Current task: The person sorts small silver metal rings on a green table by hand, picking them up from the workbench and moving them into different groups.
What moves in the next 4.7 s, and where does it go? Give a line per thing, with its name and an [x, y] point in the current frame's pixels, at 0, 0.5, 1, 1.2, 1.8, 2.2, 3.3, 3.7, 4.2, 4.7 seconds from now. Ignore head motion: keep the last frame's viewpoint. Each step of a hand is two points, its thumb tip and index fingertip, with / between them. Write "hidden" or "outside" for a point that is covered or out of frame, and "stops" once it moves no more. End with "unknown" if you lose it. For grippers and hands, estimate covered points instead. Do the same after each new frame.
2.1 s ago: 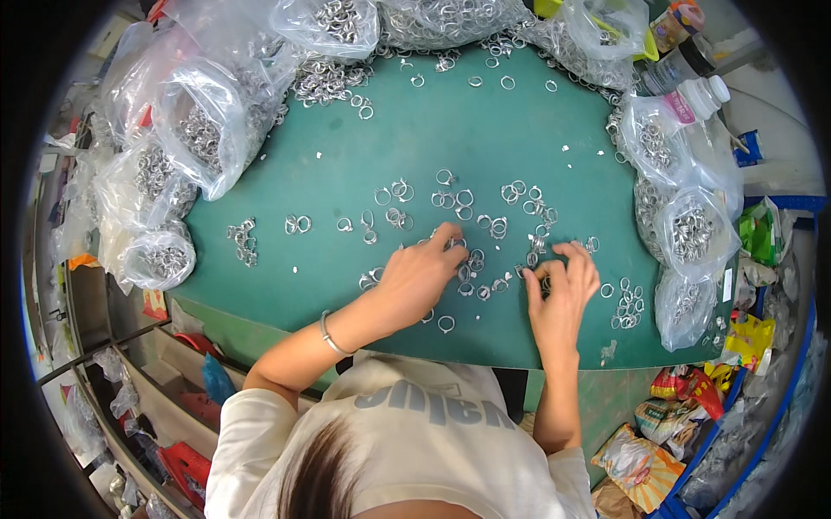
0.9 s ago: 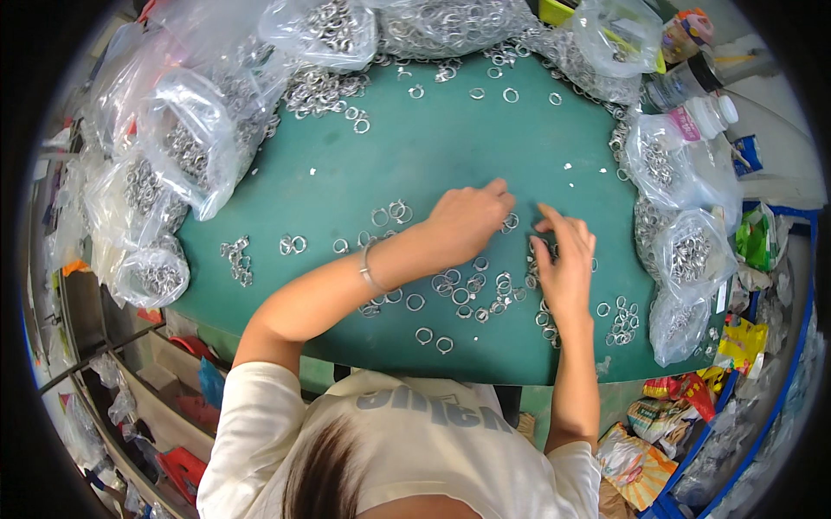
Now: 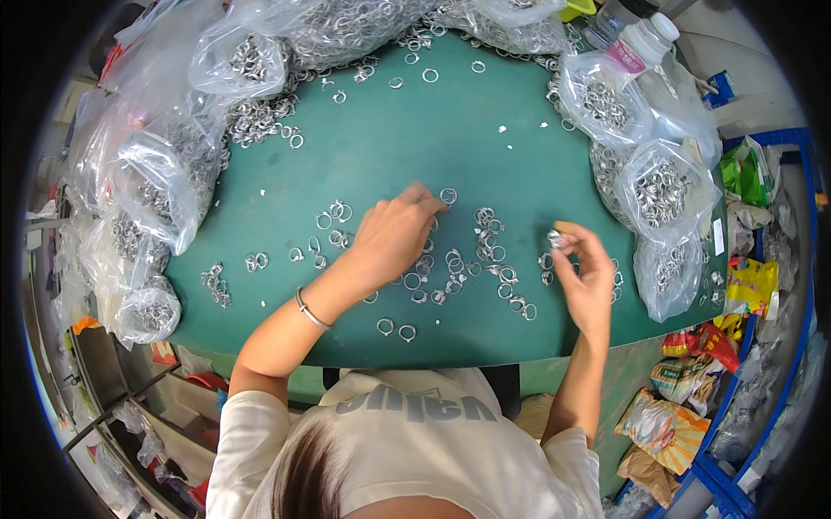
small cluster of silver rings: [216, 284] [216, 284] [216, 284] [216, 284] [216, 284] [216, 284] [235, 265] [184, 262] hidden hidden
handful of silver rings: hidden hidden [438, 255] [381, 263] [328, 325] [317, 327] hidden hidden hidden hidden
left hand: [426, 222]/[439, 206] [495, 256]/[495, 261] [421, 201]/[482, 224] [369, 234]/[405, 235] [292, 278]/[356, 281] [294, 288]/[342, 299] [253, 275]/[242, 265] [187, 244]/[188, 247] [191, 228]/[178, 217] [266, 271]/[252, 246]
right hand: [551, 254]/[557, 226] [566, 280]/[581, 258] [502, 303]/[536, 253] [495, 283]/[520, 238] [339, 318]/[311, 299] [332, 317]/[305, 299] [314, 291]/[296, 279] [343, 288]/[329, 275] [341, 279]/[318, 254] [328, 264]/[312, 248]

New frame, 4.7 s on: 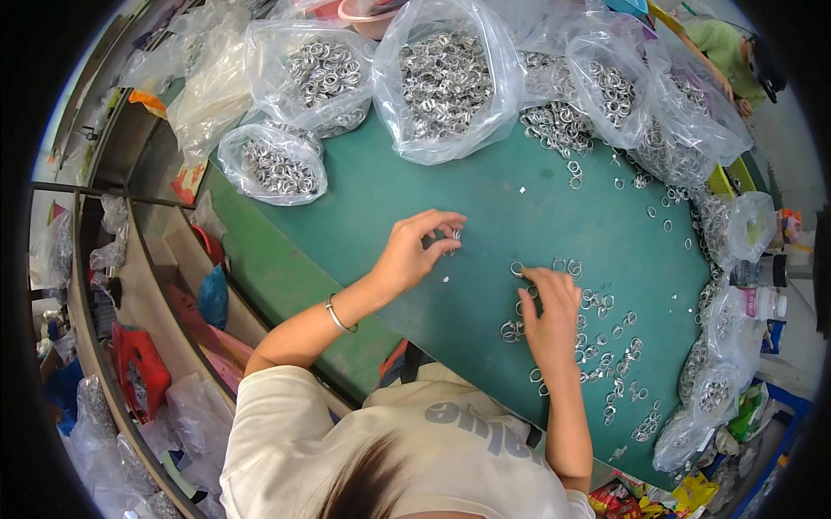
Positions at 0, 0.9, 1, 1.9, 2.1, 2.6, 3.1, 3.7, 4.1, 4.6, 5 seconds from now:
silver ring: [454, 235] [451, 250] [451, 251] [436, 246] [433, 246] [432, 239] stops
silver ring: [460, 236] [459, 246] [457, 247] [446, 241] stops
silver ring with setting: [517, 269] [462, 246] [462, 248] [463, 235] [463, 235] [463, 235] [463, 235] [463, 235] [463, 235] [463, 235] [462, 262]
silver ring with setting: hidden hidden hidden hidden hidden [516, 265] [516, 265] [516, 265] [516, 265] [516, 265] [486, 267]
left hand: [453, 245]/[464, 215] [453, 263]/[458, 243] [451, 261]/[455, 242] [435, 250]/[441, 241] [430, 255]/[439, 242] [471, 270]/[485, 263] [470, 282]/[490, 293] [487, 295]/[498, 312] [503, 283]/[509, 267] [464, 255]/[463, 224] [451, 274]/[455, 261]
right hand: [524, 293]/[527, 272] [467, 254]/[472, 238] [467, 255]/[472, 241] [481, 255]/[486, 228] [491, 249]/[485, 245] [487, 275]/[463, 264] [504, 297]/[472, 282] [497, 315]/[476, 297] [529, 313]/[530, 295] [534, 287]/[541, 265] [481, 276]/[482, 259]

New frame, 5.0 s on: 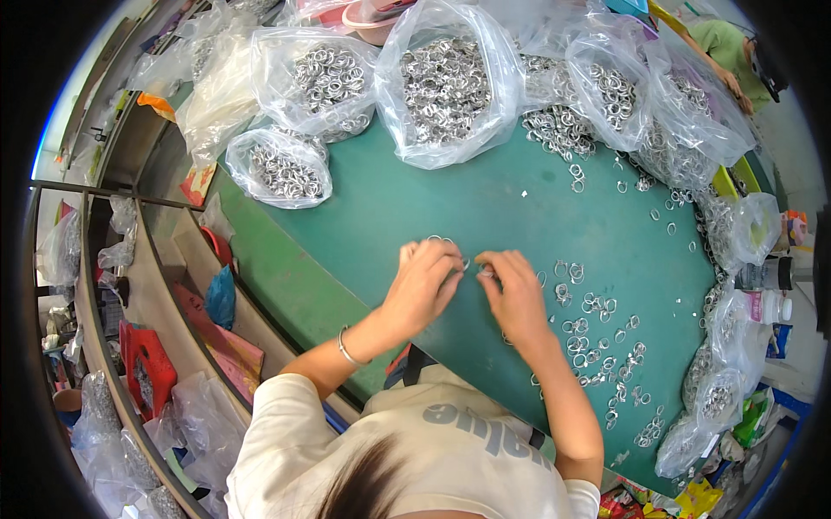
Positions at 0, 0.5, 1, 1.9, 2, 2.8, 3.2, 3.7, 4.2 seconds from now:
silver ring with setting: [464, 265] [450, 306] hidden hidden hidden hidden hidden hidden hidden
left hand: [454, 276]/[458, 264] [454, 280]/[472, 293] [384, 154]/[397, 149] [399, 224]/[410, 219] [447, 251]/[458, 250] [751, 247]/[751, 254] [741, 326]/[744, 317] [583, 355]/[610, 348] [642, 368]/[641, 370]
right hand: [484, 279]/[485, 262] [458, 347]/[451, 322] [510, 338]/[508, 325] [519, 353]/[531, 350] [523, 352]/[537, 352] [586, 389]/[595, 396] [613, 407]/[631, 406] [621, 407]/[642, 399] [611, 397]/[630, 387]

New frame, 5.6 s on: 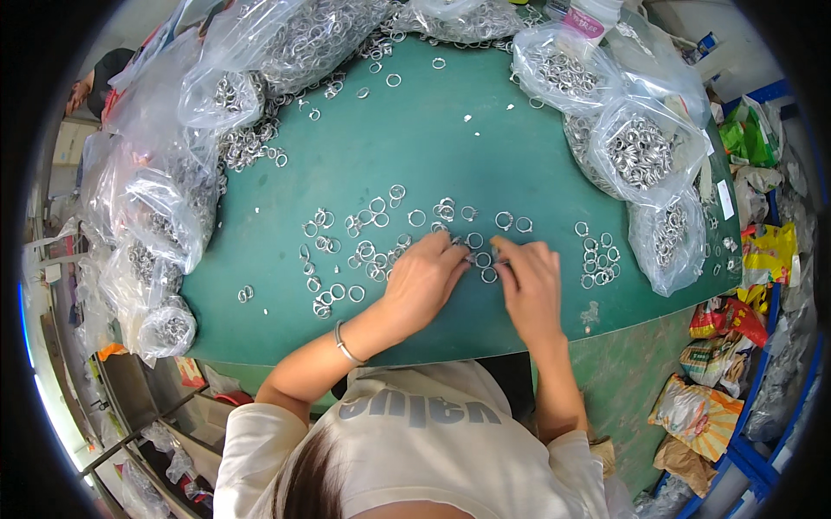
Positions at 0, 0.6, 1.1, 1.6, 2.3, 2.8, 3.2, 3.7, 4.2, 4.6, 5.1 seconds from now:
bunch of silver rings: hidden hidden [433, 253] hidden hidden hidden [338, 285] hidden hidden hidden hidden
left hand: [459, 260]/[462, 251] [389, 249]/[392, 239] [440, 248]/[439, 257] [433, 235]/[433, 218] [377, 260]/[383, 256] [384, 249]/[379, 258] [359, 273]/[354, 275] [356, 280]/[355, 262] [371, 250]/[375, 230] [358, 248]/[358, 226] [359, 253]/[365, 243]
right hand: [506, 267]/[504, 238] [489, 259]/[492, 226] [496, 240]/[499, 209] [463, 238]/[455, 206] [462, 255]/[449, 223] [458, 244]/[453, 216] [439, 257]/[432, 233] [434, 233]/[422, 209] [414, 226]/[401, 205] [411, 232]/[396, 210] [416, 233]/[400, 209]

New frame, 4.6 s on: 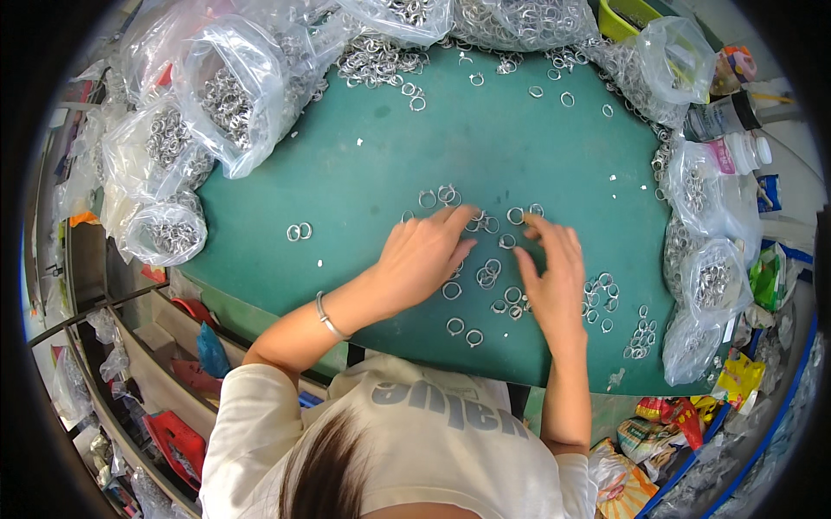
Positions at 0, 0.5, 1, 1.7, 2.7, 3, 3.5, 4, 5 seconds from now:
bunch of silver rings: hidden hidden hidden hidden hidden hidden [381, 281] [415, 297] hidden
left hand: [466, 242]/[476, 220] [464, 248]/[474, 240] [450, 232]/[453, 215] [431, 194]/[431, 172] [361, 248]/[361, 239] [405, 243]/[403, 237] [408, 287]/[411, 279] [443, 297]/[447, 286] [565, 259]/[567, 252]
right hand: [522, 251]/[523, 225] [522, 252]/[523, 225] [654, 200]/[673, 178] [532, 233]/[528, 211] [476, 264]/[476, 235] [477, 248]/[475, 221] [418, 281]/[420, 249] [454, 295]/[468, 258] [607, 310]/[620, 307]

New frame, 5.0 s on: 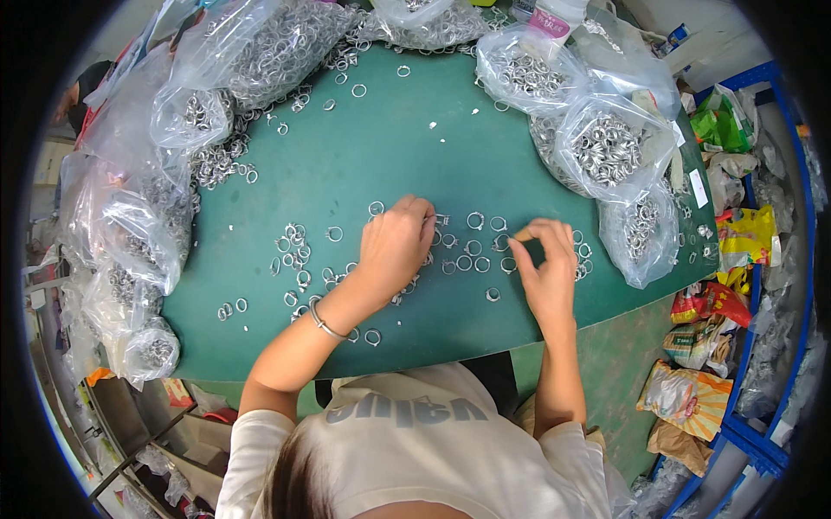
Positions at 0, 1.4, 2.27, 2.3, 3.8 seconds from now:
left hand: [432, 225]/[431, 218] [431, 255]/[436, 243] [458, 310]/[460, 290] [457, 302]/[457, 279] [382, 298]/[404, 302]
right hand: [511, 248]/[521, 238] [542, 291]/[549, 281] [504, 266]/[508, 242] [498, 269]/[501, 245] [397, 304]/[382, 279]

